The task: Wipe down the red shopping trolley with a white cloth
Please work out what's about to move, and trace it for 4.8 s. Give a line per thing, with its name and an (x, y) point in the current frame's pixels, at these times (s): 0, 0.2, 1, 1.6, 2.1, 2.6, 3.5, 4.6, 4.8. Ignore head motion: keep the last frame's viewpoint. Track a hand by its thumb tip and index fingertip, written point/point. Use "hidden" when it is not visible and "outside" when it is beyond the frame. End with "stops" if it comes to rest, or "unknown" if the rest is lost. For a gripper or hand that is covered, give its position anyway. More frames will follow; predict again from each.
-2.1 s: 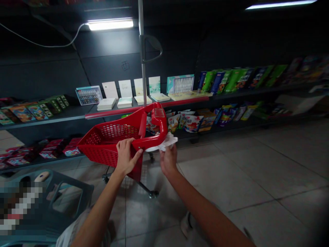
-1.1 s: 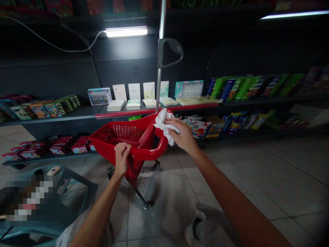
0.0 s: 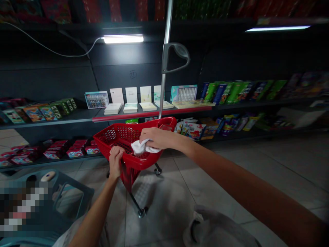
red shopping trolley: (134, 145) (133, 149) (137, 153) (131, 156) (124, 157) (109, 164) (126, 152) (139, 146) (139, 144)
white cloth: (143, 147) (141, 141) (181, 99) (168, 117) (162, 142) (152, 148) (138, 158) (145, 149) (146, 147)
left hand: (120, 152)/(124, 156) (119, 153)/(122, 157) (102, 154)/(105, 161) (83, 150)/(92, 148) (155, 184)/(159, 166) (165, 198)/(167, 182) (118, 164)/(111, 173) (118, 152)/(111, 150) (120, 150)/(113, 148)
right hand: (146, 143)/(140, 146) (148, 137)/(141, 139) (188, 89)/(186, 81) (179, 107)/(171, 103) (170, 139)/(162, 136) unknown

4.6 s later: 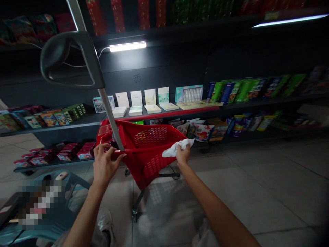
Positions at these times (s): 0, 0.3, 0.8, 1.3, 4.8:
white cloth: (149, 151) (151, 149) (128, 169) (159, 148) (176, 148)
left hand: (124, 154)/(117, 152) (125, 151)/(119, 150) (128, 149)/(121, 147) (126, 147)/(119, 145) (120, 150)/(113, 141)

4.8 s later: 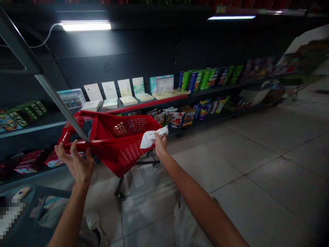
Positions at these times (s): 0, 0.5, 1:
white cloth: (152, 138) (135, 132) (138, 132)
left hand: (91, 149)/(80, 141) (119, 155)/(119, 142) (118, 151)/(115, 138)
right hand: (156, 133)/(158, 130) (135, 134)/(134, 130) (139, 139)/(135, 133)

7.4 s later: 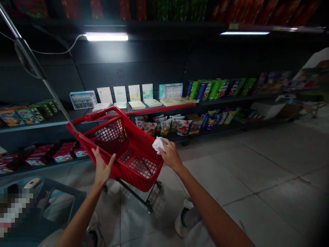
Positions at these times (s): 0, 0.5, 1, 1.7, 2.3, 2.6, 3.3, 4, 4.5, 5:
red shopping trolley: (122, 150) (123, 150) (124, 151) (127, 154) (128, 152) (129, 152) (130, 155) (134, 160) stops
white cloth: (159, 145) (145, 167) (145, 172) (146, 179) (142, 160) (136, 178) (132, 180) (120, 136) (115, 132) (128, 146)
right hand: (159, 148)/(159, 143) (144, 172)/(145, 173) unknown

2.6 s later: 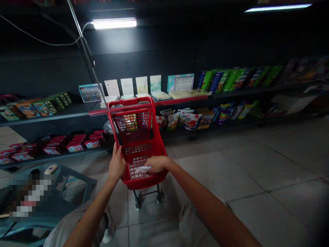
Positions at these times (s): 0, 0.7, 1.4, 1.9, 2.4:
red shopping trolley: (138, 144) (138, 147) (142, 152) stops
white cloth: (144, 169) (141, 170) (128, 128) (124, 124) (136, 139)
left hand: (123, 157)/(124, 144) (117, 152)/(110, 139) (122, 153)/(116, 139) (124, 152)/(118, 139) (124, 157)/(117, 141)
right hand: (148, 174)/(147, 174) (147, 173)/(147, 173) (126, 136)/(123, 132) (128, 128)/(124, 126) (140, 141)/(137, 140)

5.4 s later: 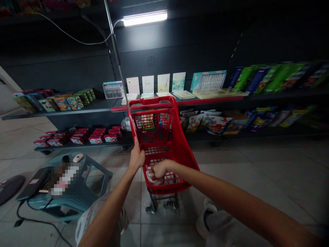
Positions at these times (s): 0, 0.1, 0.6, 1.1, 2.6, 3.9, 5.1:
red shopping trolley: (159, 146) (159, 146) (159, 146) (161, 149) (169, 142) (174, 138) (177, 139)
white cloth: hidden hidden (175, 178) (180, 179) hidden (204, 140) (177, 157)
left hand: (143, 150)/(135, 136) (144, 150)/(135, 136) (143, 150)/(134, 136) (139, 153)/(134, 137) (161, 169)/(157, 169) (156, 156)/(155, 162) (156, 155)/(151, 163)

